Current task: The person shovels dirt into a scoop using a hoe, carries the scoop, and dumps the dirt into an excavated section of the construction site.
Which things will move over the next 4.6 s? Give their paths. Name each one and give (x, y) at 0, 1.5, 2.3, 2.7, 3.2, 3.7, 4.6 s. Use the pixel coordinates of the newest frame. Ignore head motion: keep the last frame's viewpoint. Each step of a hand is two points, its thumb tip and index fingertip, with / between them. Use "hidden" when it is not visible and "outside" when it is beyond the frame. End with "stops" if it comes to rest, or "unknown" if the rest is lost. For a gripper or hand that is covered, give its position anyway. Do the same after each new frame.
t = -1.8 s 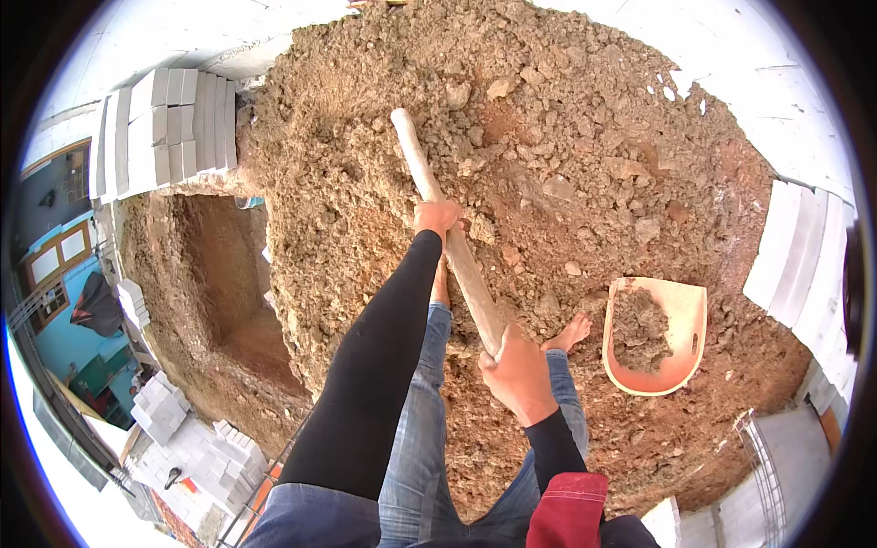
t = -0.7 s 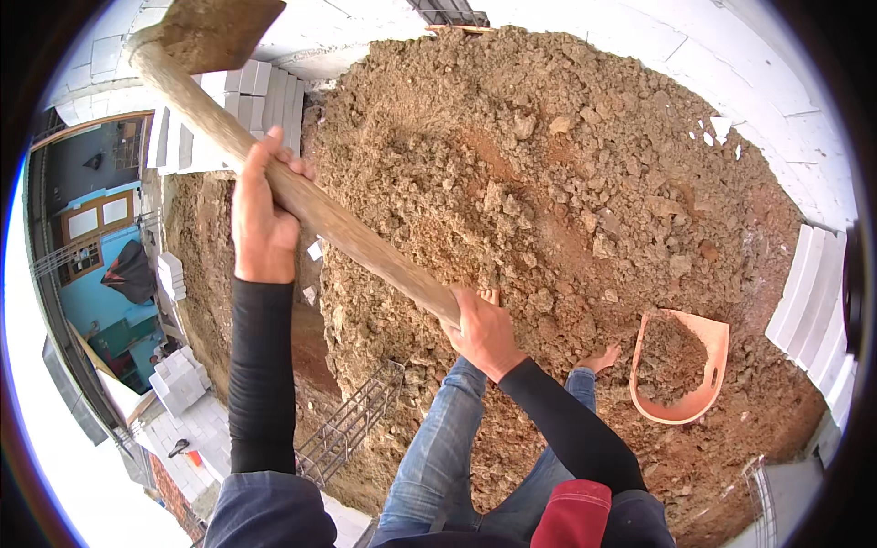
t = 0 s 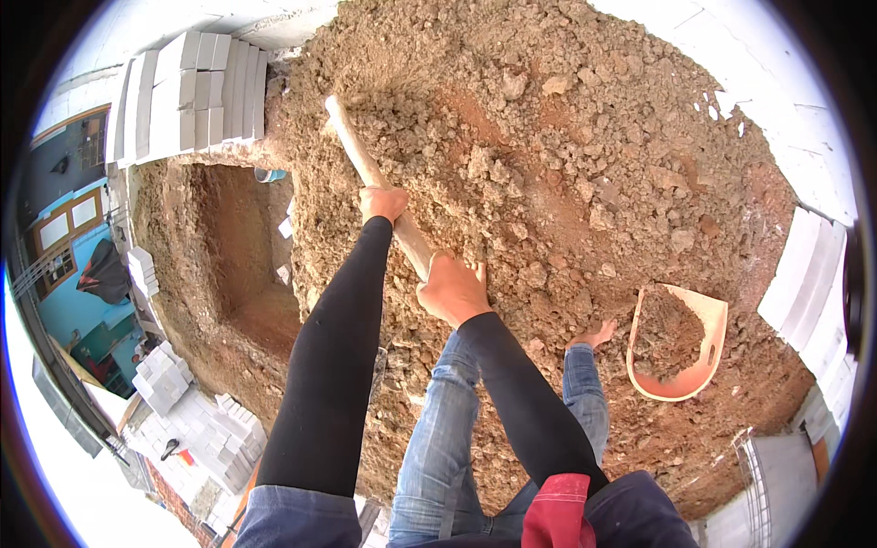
wooden-handled hoe: (381, 195) (134, 164) (459, 256) (590, 330) (628, 388) (410, 210) (556, 334)
left hand: (418, 202)/(398, 198) (138, 122)/(141, 137) (465, 246)/(464, 248) (603, 324)/(603, 327) (670, 431)/(666, 438) (420, 199)/(417, 205) (595, 369)/(585, 366)
right hand: (452, 287)/(459, 276) (299, 202)/(297, 190) (510, 373)/(524, 358) (648, 448)/(659, 425) (670, 525)/(685, 511) (470, 312)/(481, 295) (618, 476)/(629, 457)

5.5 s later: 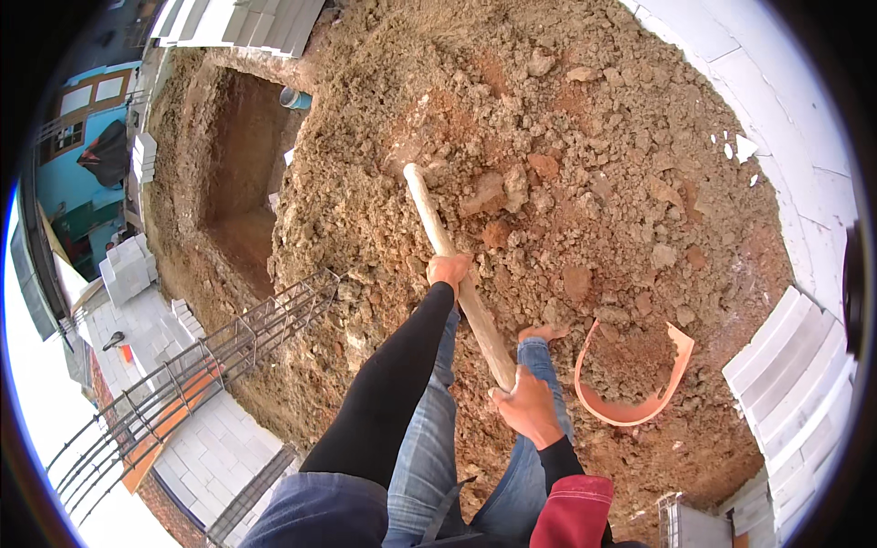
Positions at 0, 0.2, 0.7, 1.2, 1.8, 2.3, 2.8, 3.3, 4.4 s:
wooden-handled hoe: (449, 260) (479, 310) (539, 408) (189, 192) (411, 289) (489, 401) (371, 340) (289, 276) (540, 446)
left hand: (435, 254)/(435, 256) (494, 303)/(494, 307) (574, 449)/(571, 448) (213, 170)/(209, 178) (382, 279)/(385, 279) (524, 412)/(520, 413) (417, 378)/(416, 377) (288, 269)/(283, 270) (566, 466)/(558, 463)
right hand: (478, 391)/(499, 375) (536, 442)/(558, 425) outside/(594, 541) (301, 299)/(309, 280) (424, 400)/(439, 387) (554, 531)/(571, 517) (485, 483)/(495, 471) (344, 367)/(352, 354) outside

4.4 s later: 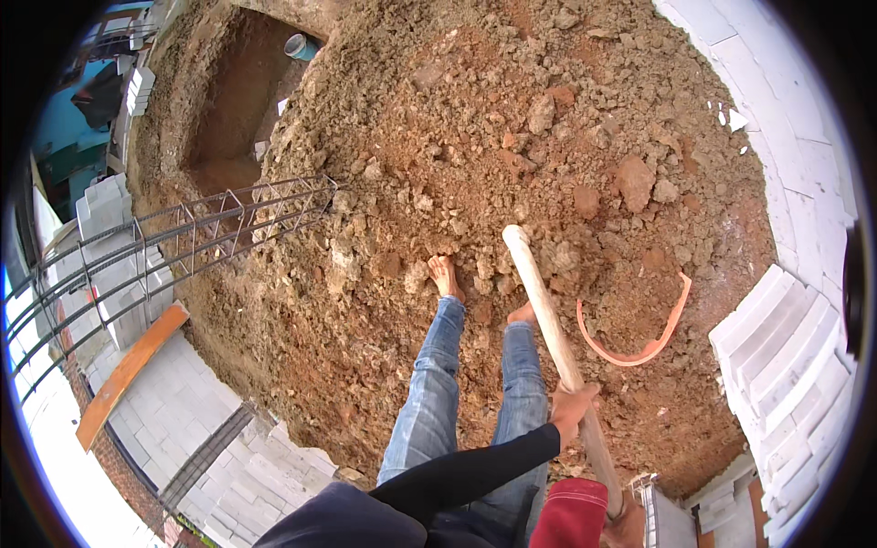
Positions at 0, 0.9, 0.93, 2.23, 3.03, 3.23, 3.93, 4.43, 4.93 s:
wooden-handled hoe: (565, 363) (332, 189) (347, 205) (444, 240) (543, 359) (453, 266) (373, 196) (351, 173) (343, 154)
left hand: (595, 385)/(584, 384) (348, 186)/(343, 191) (354, 202)/(349, 206) (459, 239)/(459, 241) (571, 378)/(563, 379) (476, 298)/(467, 305) (324, 236)/(327, 222) (311, 199)/(303, 180) (401, 311)/(402, 293)
right hand: (600, 523)/(620, 500) (387, 282)/(397, 272) (392, 296)/(401, 288) (487, 357)/(505, 349) (564, 510)/(578, 500) (437, 409)/(450, 402) (508, 506)/(507, 502) (492, 499)/(496, 489) (550, 486)/(548, 478)

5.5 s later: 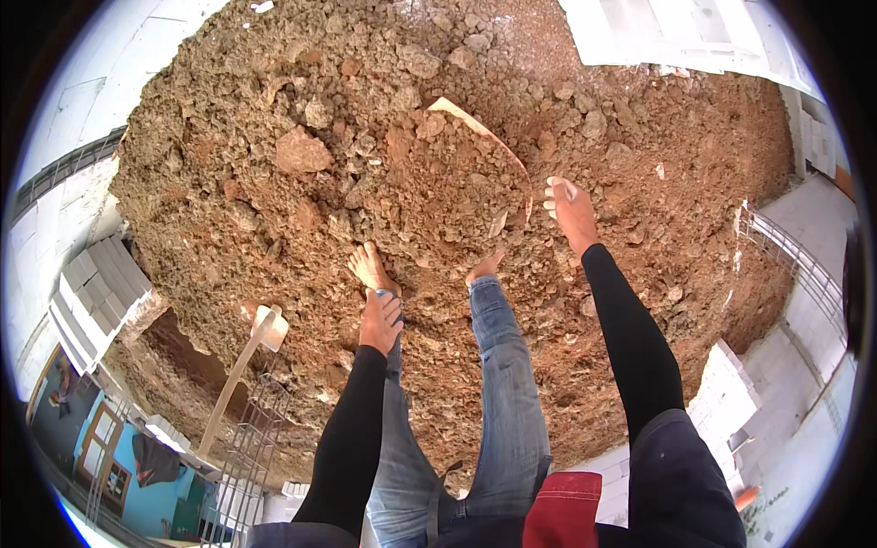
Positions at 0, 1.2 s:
orange plastic scoop: (463, 175) (455, 196)
left hand: (369, 290)/(389, 297) (362, 229)/(362, 250)
right hand: (555, 183)/(551, 180) (508, 130)/(525, 152)

